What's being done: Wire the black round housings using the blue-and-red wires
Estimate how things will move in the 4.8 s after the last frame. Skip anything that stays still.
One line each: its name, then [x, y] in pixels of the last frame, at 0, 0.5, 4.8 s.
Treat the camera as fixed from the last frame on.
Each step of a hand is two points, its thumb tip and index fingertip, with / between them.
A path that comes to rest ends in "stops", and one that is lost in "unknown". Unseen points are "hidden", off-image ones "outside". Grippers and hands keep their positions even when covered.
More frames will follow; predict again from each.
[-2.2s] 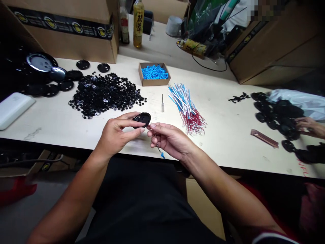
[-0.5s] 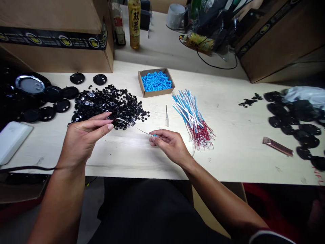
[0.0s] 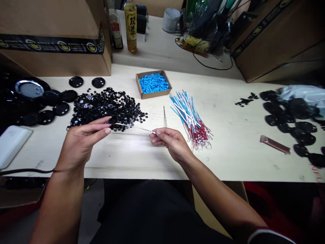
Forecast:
black round housing: [109, 124] [99, 126] hidden
blue-and-red wire with white sleeve: [139, 128] [136, 127] [147, 150]
left hand: [113, 129]/[110, 125] [103, 132]/[99, 128] unknown
right hand: [156, 131]/[154, 133] [164, 127]/[162, 128] [125, 157]/[129, 138]

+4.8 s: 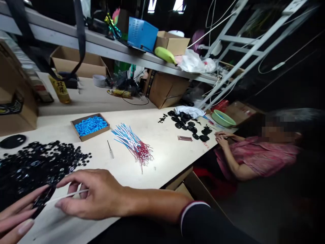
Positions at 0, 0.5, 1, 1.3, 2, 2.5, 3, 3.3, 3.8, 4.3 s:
black round housing: hidden hidden [41, 198] [20, 210] outside [2, 226] [14, 228] [18, 227] [25, 228] [29, 229]
blue-and-red wire with white sleeve: [79, 192] [78, 193] [76, 194] [65, 196] [54, 208] [71, 230] [75, 233] [77, 228] [92, 216] [93, 212]
right hand: [46, 216]/[53, 190] [56, 207]/[59, 191] [62, 203]/[57, 196] [59, 198]/[48, 200] [30, 217]/[36, 213] [37, 222]/[34, 226] [28, 232]/[38, 229] [33, 229]/[44, 223] [42, 221]/[45, 221] [41, 222]/[47, 221]

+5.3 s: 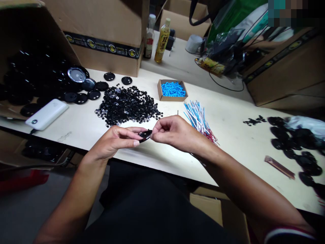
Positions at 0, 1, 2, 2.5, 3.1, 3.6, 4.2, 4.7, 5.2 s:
black round housing: [144, 136] [141, 141] [141, 137] [142, 138] [144, 130] [144, 130] [146, 129] [143, 129] [141, 127]
blue-and-red wire with white sleeve: [192, 155] [151, 141] [145, 140] [145, 140] [149, 133] [151, 133] [154, 132] [154, 132] [151, 128]
left hand: [140, 145]/[142, 139] [135, 150]/[139, 144] [143, 142]/[140, 141] [144, 143]/[141, 140] [147, 137]/[145, 128] [146, 138]/[143, 123] [152, 133]/[148, 121] [146, 129]/[143, 125] [143, 127]/[138, 122]
right hand: [154, 138]/[154, 139] [146, 147]/[147, 139] [144, 143]/[144, 141] [145, 142]/[144, 141] [147, 137]/[148, 135] [149, 135]/[149, 134] [153, 134]/[151, 132] [154, 137]/[153, 128] [155, 131]/[155, 134]

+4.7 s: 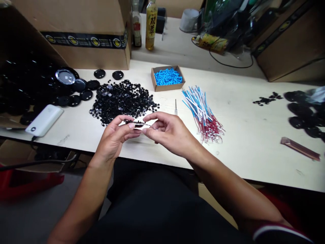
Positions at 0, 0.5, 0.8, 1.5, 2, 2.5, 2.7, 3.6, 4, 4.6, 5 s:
black round housing: [133, 124] [131, 122] [131, 122] [130, 124] [129, 124] [129, 124] [129, 123] [131, 118] [129, 118] stops
blue-and-red wire with white sleeve: [144, 125] [141, 122] [140, 121] [137, 124] [135, 124] [135, 124] [134, 123] [138, 120] [138, 117] [135, 119] [134, 119]
left hand: [135, 124]/[133, 120] [131, 122]/[128, 118] [129, 121]/[128, 118] [128, 123]/[128, 120] [126, 124]/[127, 120] [123, 122]/[129, 120] [123, 120]/[132, 118] [134, 116]/[134, 109] [127, 112]/[129, 111] [125, 112]/[130, 112] [123, 112]/[132, 113]
right hand: [144, 131]/[143, 122] [144, 125]/[146, 128] [143, 124]/[145, 126] [138, 128]/[142, 129] [135, 128]/[146, 129] [137, 128]/[140, 121] [137, 128]/[136, 123] [138, 124]/[138, 120] [137, 123]/[140, 115] [139, 120]/[142, 123] [136, 122]/[140, 124]

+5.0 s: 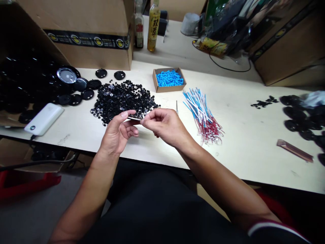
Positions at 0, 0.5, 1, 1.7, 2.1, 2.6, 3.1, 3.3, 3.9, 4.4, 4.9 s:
left hand: [127, 112]/[135, 113] [125, 112]/[135, 113] [129, 113]/[136, 108] [134, 112]/[134, 113] [132, 111]/[133, 111] [133, 113]/[133, 112] [130, 113]/[133, 113] [128, 113]/[133, 113] [126, 114]/[134, 115] [127, 116]/[135, 116] [124, 116]/[141, 119]
right hand: [140, 122]/[144, 124] [137, 124]/[144, 119] [144, 121]/[143, 119] [143, 123]/[143, 117] [147, 121]/[146, 124] [147, 121]/[144, 125] [143, 120]/[144, 125] [143, 120]/[142, 122] [140, 123]/[144, 124] [140, 125]/[148, 124] [142, 128]/[148, 123]

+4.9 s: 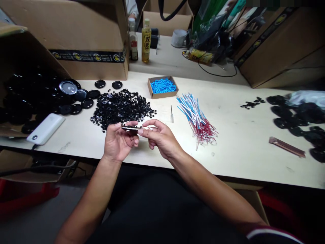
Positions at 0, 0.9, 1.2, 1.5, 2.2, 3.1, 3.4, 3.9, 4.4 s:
black round housing: [131, 129] [166, 154] [185, 163] [193, 176] [174, 161] [150, 157] [151, 155] [152, 155] [153, 155]
blue-and-red wire with white sleeve: [137, 128] [171, 154] [191, 163] [198, 173] [174, 159] [152, 156] [152, 155] [153, 154] [155, 154]
left hand: [121, 122]/[137, 123] [160, 148]/[170, 147] [171, 157]/[163, 142] [202, 178]/[190, 169] [175, 165]/[166, 161] [151, 159]/[147, 159] stops
right hand: [138, 131]/[144, 127] [171, 159]/[171, 155] [191, 169]/[190, 166] [195, 177]/[191, 173] [176, 166]/[168, 158] [156, 158]/[157, 157] [156, 155]/[158, 155] [157, 154]/[158, 155] [158, 154]/[162, 154]

